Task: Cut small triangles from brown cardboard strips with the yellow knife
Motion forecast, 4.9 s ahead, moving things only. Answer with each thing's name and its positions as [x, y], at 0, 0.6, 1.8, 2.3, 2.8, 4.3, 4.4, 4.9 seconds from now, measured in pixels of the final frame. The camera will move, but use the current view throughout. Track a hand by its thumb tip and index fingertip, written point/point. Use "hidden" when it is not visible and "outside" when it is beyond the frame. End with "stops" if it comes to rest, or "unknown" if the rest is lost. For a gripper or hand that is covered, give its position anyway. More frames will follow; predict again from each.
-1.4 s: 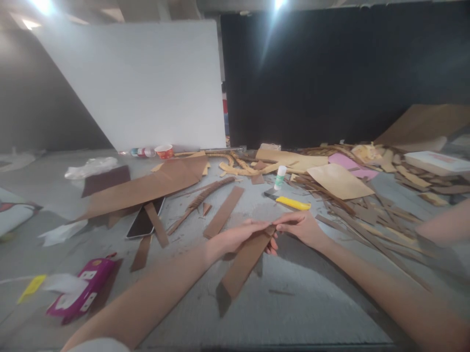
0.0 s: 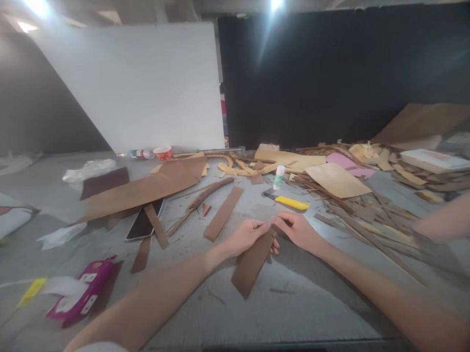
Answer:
brown cardboard strip: [252, 262] [253, 265] [267, 267] [268, 263] [272, 258] [275, 265] [275, 266] [272, 271]
left hand: [274, 223]/[275, 242] [274, 224]/[275, 242] [272, 228]/[259, 239] [273, 227]/[262, 240] [266, 217]/[261, 234] [269, 224]/[258, 235] [270, 225]/[259, 236] [272, 228]/[258, 237]
right hand: [272, 217]/[286, 230] [269, 220]/[279, 235] [266, 221]/[277, 231] [276, 207]/[279, 228] [270, 218]/[280, 230] stops

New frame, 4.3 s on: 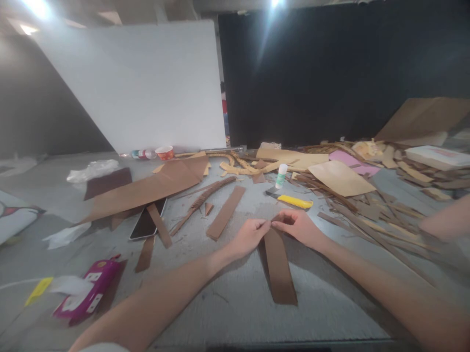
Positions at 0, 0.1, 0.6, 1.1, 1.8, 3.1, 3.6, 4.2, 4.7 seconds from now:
brown cardboard strip: [279, 264] [279, 265] [276, 270] [278, 267] [296, 254] [292, 228] [265, 208] [270, 203] [270, 203]
yellow utility knife: [290, 200] [290, 200] [290, 200] [290, 200] [290, 200] [287, 199] [281, 199] [270, 219] [269, 221]
left hand: [272, 222]/[262, 234] [273, 224]/[262, 235] [275, 227]/[261, 236] [275, 224]/[263, 236] [275, 227]/[269, 244] [275, 241]/[280, 232] [257, 224]/[260, 217] stops
right hand: [271, 223]/[278, 229] [271, 222]/[277, 229] [271, 220]/[280, 230] [274, 213]/[287, 227] [274, 220]/[282, 229] [291, 205]/[288, 196] [290, 208]/[284, 198] [277, 231]/[269, 217] [276, 231]/[266, 214]

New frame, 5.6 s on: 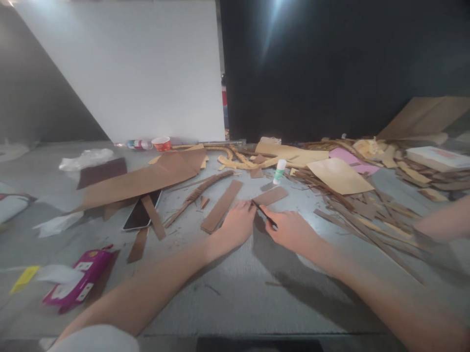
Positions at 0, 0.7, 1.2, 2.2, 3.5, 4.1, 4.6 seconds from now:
brown cardboard strip: [267, 198] [265, 203] [271, 221] [284, 243] [290, 245] [285, 243] [284, 244]
yellow utility knife: [266, 215] [284, 210] [280, 195] [286, 199] stops
left hand: [249, 218]/[256, 209] [247, 218]/[255, 215] [254, 217]/[258, 217] [272, 221]/[265, 221] [271, 221]/[266, 227] [267, 215]/[259, 229] [265, 215]/[256, 229]
right hand: [270, 221]/[261, 207] [284, 216]/[274, 199] [284, 206]/[278, 196] [265, 233]/[275, 247] [267, 230]/[276, 235] [265, 221]/[270, 228] [265, 221]/[264, 227]

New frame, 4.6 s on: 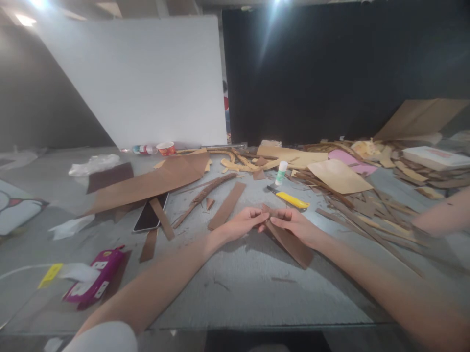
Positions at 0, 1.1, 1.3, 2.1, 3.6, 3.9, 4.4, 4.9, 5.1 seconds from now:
brown cardboard strip: [289, 241] [291, 243] [291, 241] [291, 244] [291, 246] [292, 247] [297, 248] [294, 240] [289, 238]
small brown cardboard offcut: hidden hidden hidden hidden [260, 217] [260, 216] [256, 212] [241, 206] [235, 203]
left hand: [270, 213]/[261, 228] [273, 218]/[264, 229] [272, 217]/[263, 230] [273, 219]/[266, 228] [268, 224]/[256, 230] [269, 224]/[256, 231] [265, 222]/[249, 225] [243, 181]/[240, 197] [226, 173]/[231, 186]
right hand: [269, 219]/[268, 226] [268, 225]/[266, 229] [268, 225]/[266, 229] [267, 227]/[266, 234] [265, 226]/[274, 243] [266, 227]/[273, 243] [268, 226]/[279, 242] [272, 213]/[277, 226] [272, 211]/[276, 223]

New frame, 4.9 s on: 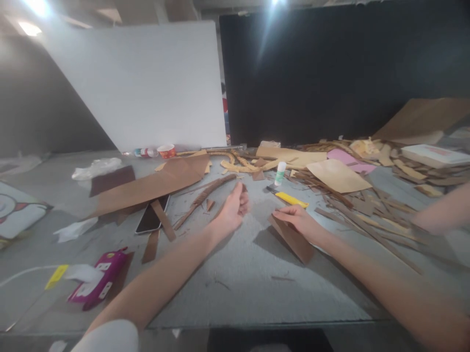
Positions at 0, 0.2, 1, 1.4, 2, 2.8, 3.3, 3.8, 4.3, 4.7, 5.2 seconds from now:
brown cardboard strip: [293, 240] [288, 238] [273, 240] [254, 242] [251, 241] [249, 247] [247, 250] [248, 249] [253, 243] [253, 239] [251, 242]
small brown cardboard offcut: [240, 206] [234, 204] [213, 196] stops
left hand: [242, 182]/[239, 198] [226, 175]/[231, 187] [274, 217]/[265, 220] [276, 216]/[272, 224] [275, 218]/[270, 234] [275, 225]/[270, 239] [273, 230]/[270, 242] [267, 228]/[269, 237] [274, 215]/[274, 225] [273, 217]/[273, 220] [276, 224]/[272, 233]
right hand: [271, 213]/[276, 226] [271, 211]/[275, 223] [276, 205]/[278, 213] [270, 213]/[272, 221] [272, 217]/[271, 220] [273, 221]/[276, 226] [275, 227]/[281, 232] [274, 221]/[277, 227] [282, 206]/[284, 213] [281, 204]/[280, 210] [268, 216]/[267, 219]

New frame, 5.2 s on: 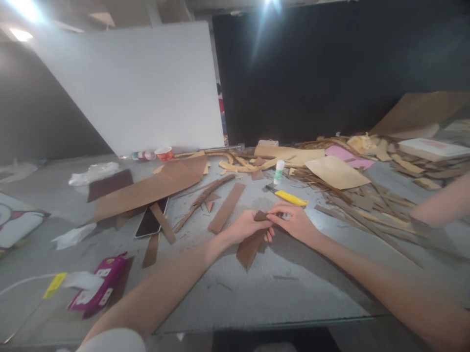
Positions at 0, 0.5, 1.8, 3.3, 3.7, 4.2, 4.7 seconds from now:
brown cardboard strip: [252, 242] [257, 233] [268, 211] stops
left hand: [277, 223]/[273, 233] [276, 220]/[276, 230] [263, 223]/[269, 221] [264, 225]/[270, 220] stops
right hand: [268, 215]/[267, 219] [273, 209]/[274, 214] [278, 204]/[280, 209] [278, 217]/[282, 226] [276, 217]/[284, 227] [278, 219]/[284, 228] [278, 218]/[275, 219]

